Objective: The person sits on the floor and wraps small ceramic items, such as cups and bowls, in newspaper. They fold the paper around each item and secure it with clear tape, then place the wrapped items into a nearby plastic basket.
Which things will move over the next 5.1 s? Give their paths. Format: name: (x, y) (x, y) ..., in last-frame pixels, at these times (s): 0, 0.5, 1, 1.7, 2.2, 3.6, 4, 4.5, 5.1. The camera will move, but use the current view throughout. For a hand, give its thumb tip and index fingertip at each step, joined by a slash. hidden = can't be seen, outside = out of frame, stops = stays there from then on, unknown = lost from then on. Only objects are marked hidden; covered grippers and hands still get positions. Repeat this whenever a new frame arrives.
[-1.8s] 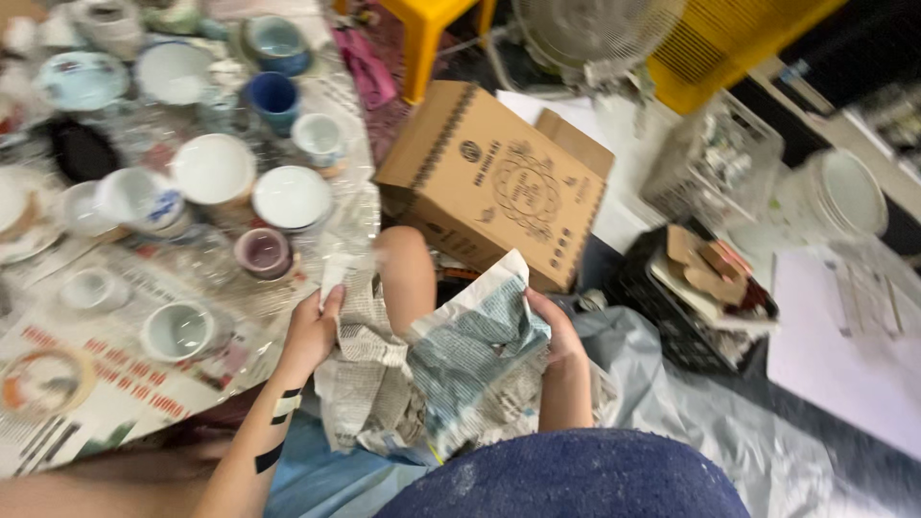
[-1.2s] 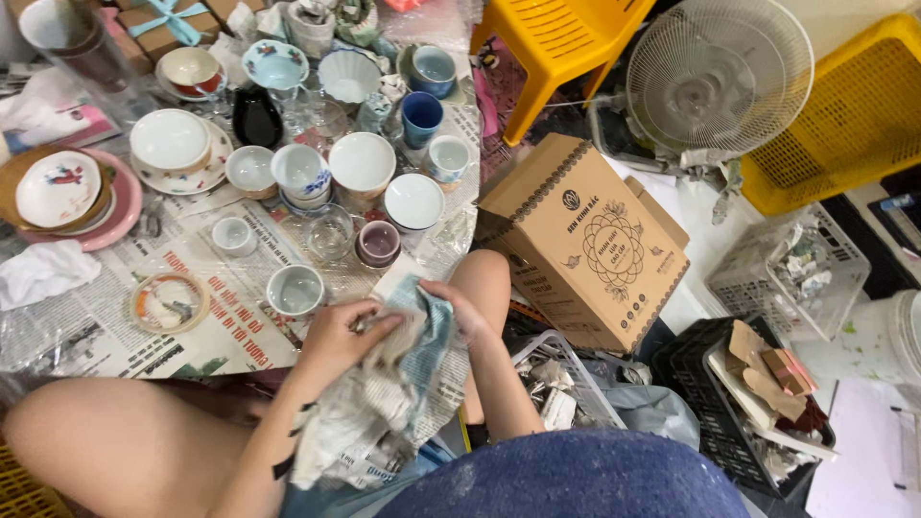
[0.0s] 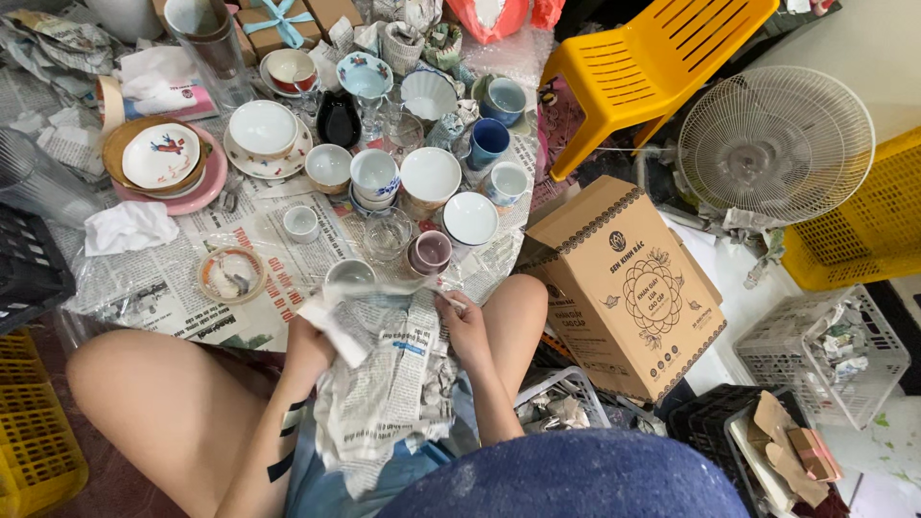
crumpled newspaper sheet with teal print: (383, 377) (488, 352) (700, 320) (766, 323) (300, 386) (118, 408) (135, 414) (62, 379) (128, 386)
newspaper sheet with blue headline: hidden hidden (550, 412) (596, 363) (439, 386) (292, 432) (304, 408) (258, 400) (286, 418)
left hand: (343, 322)/(346, 301) (407, 326)/(409, 310) (510, 317)/(513, 294) (530, 321)/(522, 269) (247, 322)/(214, 300) (208, 339)/(200, 315) (237, 331)/(239, 325) (181, 312)/(188, 302) (215, 335)/(198, 320)
right hand: (438, 302)/(434, 307) (516, 339)/(510, 331) (537, 424)/(552, 412) (611, 389)/(612, 376) (423, 359)/(422, 321) (292, 395)/(269, 370) (288, 346)/(293, 333) (258, 339)/(251, 323) (285, 355)/(301, 336)

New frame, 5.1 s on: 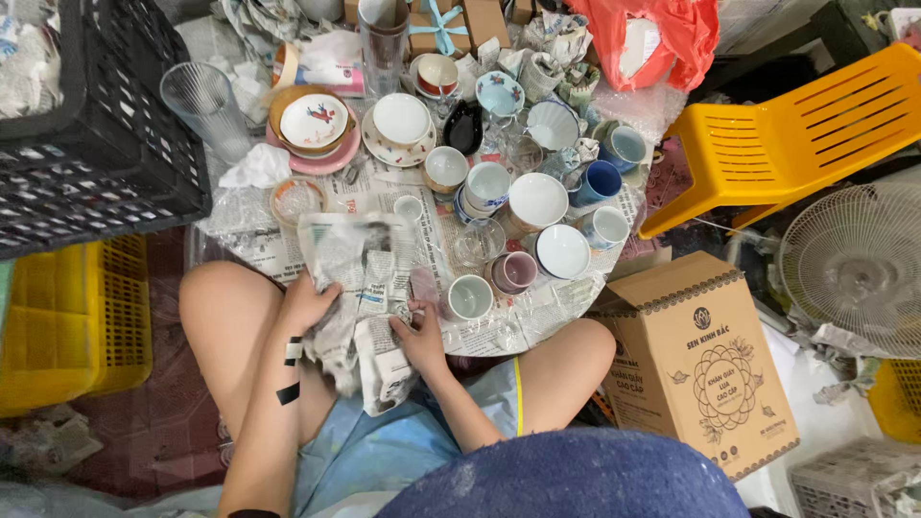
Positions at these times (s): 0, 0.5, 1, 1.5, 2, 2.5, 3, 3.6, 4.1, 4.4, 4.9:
crumpled newspaper sheet with teal print: (354, 295) (352, 287) (337, 360) (337, 360) (337, 360) (337, 360) (337, 360) (337, 360) (320, 334) (317, 328) (301, 303)
newspaper sheet with blue headline: (386, 371) (386, 371) (365, 325) (377, 303) (366, 291) (355, 275) (361, 282) (357, 286) (359, 294) (362, 282) (367, 240)
left hand: (343, 282)/(331, 265) (387, 306)/(381, 276) (344, 285)/(368, 287) (349, 309)/(353, 307) (320, 297)/(313, 296) (282, 282)/(283, 272) (356, 268)/(309, 226) (374, 341)/(378, 268) (343, 281)/(294, 240) (341, 253)/(325, 249) (368, 284)/(375, 251)
right hand: (394, 318)/(409, 306) (411, 335)/(426, 315) (385, 285)/(394, 286) (413, 279)/(420, 274) (406, 283)/(411, 269) (399, 291)/(401, 287) (385, 339)/(391, 325) (364, 325)/(361, 289) (373, 309)/(376, 277) stops

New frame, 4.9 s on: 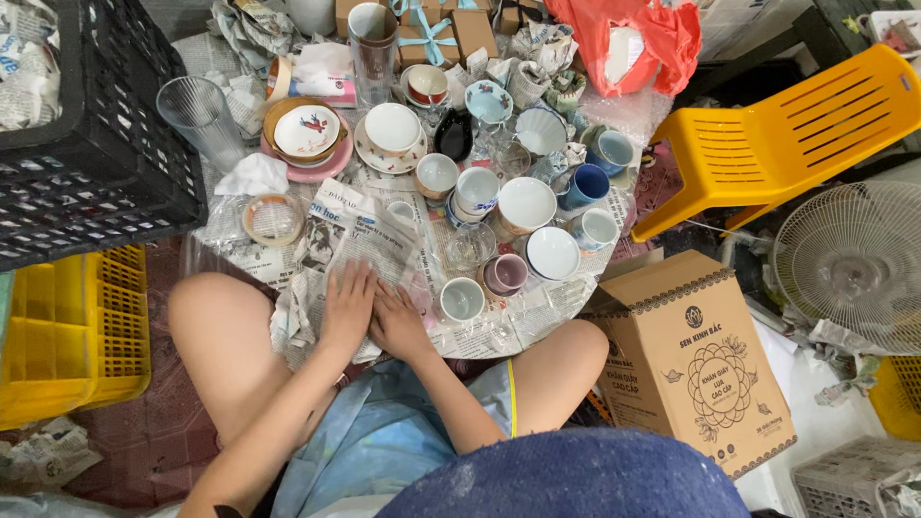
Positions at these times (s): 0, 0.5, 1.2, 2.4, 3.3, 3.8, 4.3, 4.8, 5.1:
crumpled newspaper sheet with teal print: (295, 317) (295, 317) (295, 317) (315, 340) (315, 280) (356, 306) stops
newspaper sheet with blue headline: (357, 252) (346, 259) (346, 259) (346, 259) (334, 248) (336, 261) (347, 254) stops
white ceramic cup with black writing: (460, 299) (460, 299) (447, 310) (338, 287) (352, 285) hidden hidden hidden hidden
left hand: (361, 295)/(367, 262) (381, 322)/(367, 269) (387, 332)/(363, 267) (314, 313)/(289, 288) (308, 308)/(311, 298) (335, 316)/(355, 276) (346, 318)/(352, 266) (354, 321)/(350, 264) (363, 324)/(347, 272)
right hand: (369, 319)/(366, 290) (445, 336)/(485, 331) (416, 323)/(451, 300) (338, 313)/(361, 272) (359, 308)/(367, 273) (352, 341)/(361, 268) (361, 303)/(363, 277) (369, 279)/(365, 269) (367, 281)/(364, 273)

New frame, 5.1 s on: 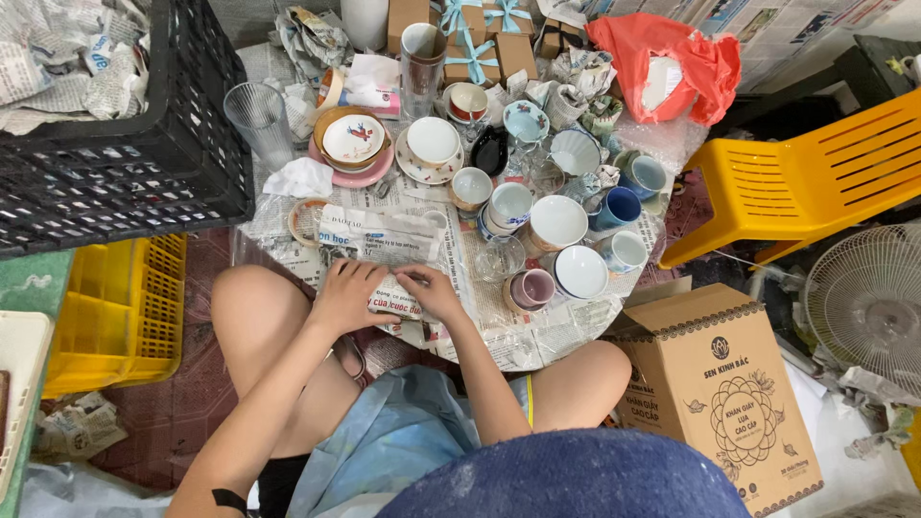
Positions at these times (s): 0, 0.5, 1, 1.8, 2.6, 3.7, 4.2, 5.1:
newspaper sheet with blue headline: (383, 252) (380, 250) (385, 256) (384, 272) (390, 283) (398, 289) (405, 286) (406, 306)
left hand: (394, 322)/(383, 270) (378, 316)/(374, 267) (388, 287)/(384, 274) (401, 283)/(390, 277) (400, 282)/(381, 271) (392, 321)/(391, 276) (396, 321)/(398, 258) (408, 340)/(396, 286)
right hand: (400, 281)/(397, 273) (397, 279)/(400, 269) (388, 297)/(394, 271) (406, 293)/(405, 282) (391, 328)/(406, 279) (399, 318)/(405, 271) (406, 323)/(414, 268) (426, 326)/(445, 302)

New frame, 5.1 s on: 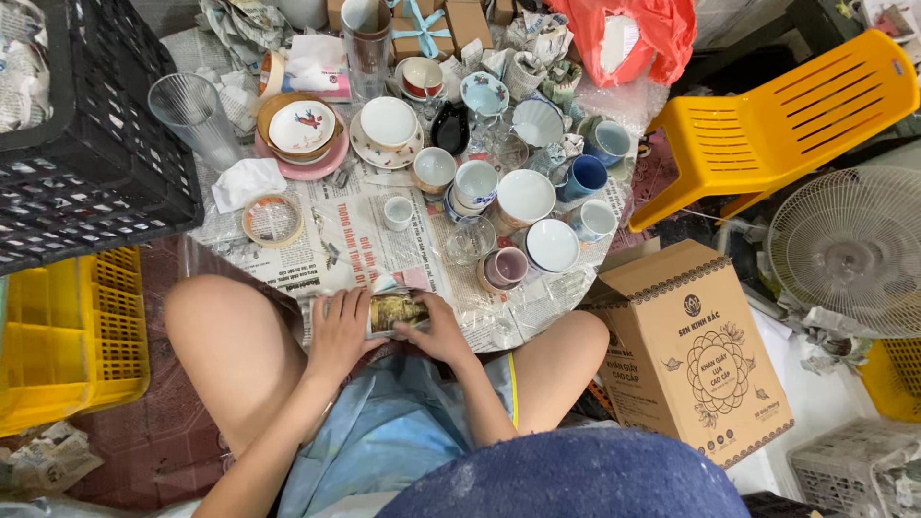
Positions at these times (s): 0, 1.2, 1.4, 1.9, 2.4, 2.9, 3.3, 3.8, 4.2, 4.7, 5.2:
newspaper sheet with blue headline: (371, 312) (360, 316) (359, 316) (358, 309) (360, 315) (353, 312) (354, 314) (349, 311) (362, 320) (386, 325) (395, 321)
left hand: (381, 343)/(363, 289) (384, 341)/(391, 289) (393, 341)/(398, 283) (407, 325)/(393, 273) (400, 345)/(393, 292) (403, 333)/(390, 284) (399, 342)/(398, 287) (387, 313)/(384, 290) (381, 273)/(378, 270) (366, 269)/(386, 266) (368, 272)/(388, 270)
right hand: (399, 326)/(416, 299) (414, 312)/(416, 301) (404, 335)/(413, 303) (405, 343)/(408, 299) (406, 325)/(420, 297) (407, 327)/(407, 314) (404, 355)/(421, 300) (398, 324)/(419, 278) (371, 313)/(388, 267) (377, 301)/(386, 266) (379, 285)/(382, 268)

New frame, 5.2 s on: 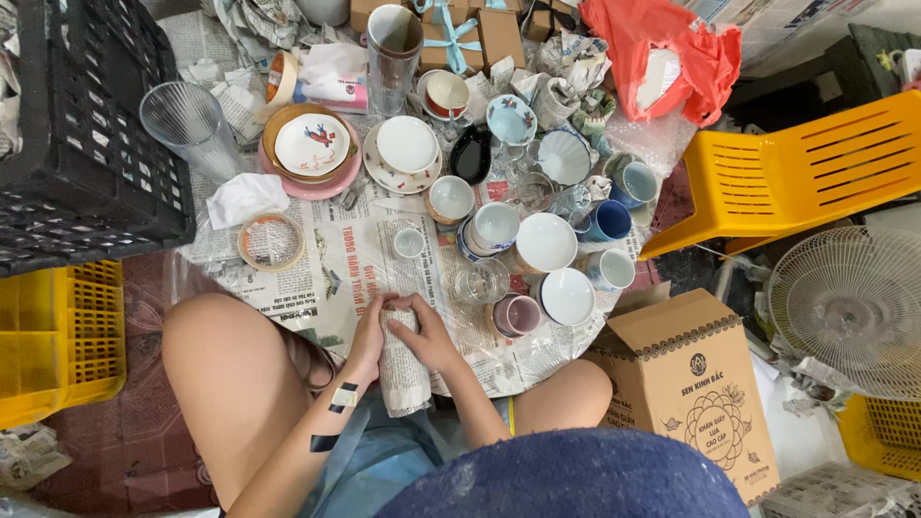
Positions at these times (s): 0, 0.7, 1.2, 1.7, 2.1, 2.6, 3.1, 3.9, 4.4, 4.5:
newspaper sheet with blue headline: (403, 360) (404, 313) (406, 310) (418, 328) stops
roll of clear tape: (271, 242) (271, 242) (265, 239) (377, 314) (381, 358) (407, 384) (371, 370) hidden hidden hidden
left hand: (377, 300)/(397, 297) (385, 312)/(379, 297) (288, 270)/(275, 252) (363, 351)/(362, 326) (388, 390)/(376, 372) (420, 420)/(414, 398) (387, 396)/(372, 378) (372, 407)/(375, 395) (389, 440)/(384, 429) (389, 440)/(383, 429)
right hand: (390, 324)/(394, 304) (399, 335)/(394, 290) (396, 332)/(415, 272) (403, 348)/(420, 302) (400, 392)/(405, 368) (434, 384)/(441, 380) (413, 437)/(419, 433) (438, 413)/(477, 377) (400, 435)/(396, 423) (404, 430)/(395, 420)

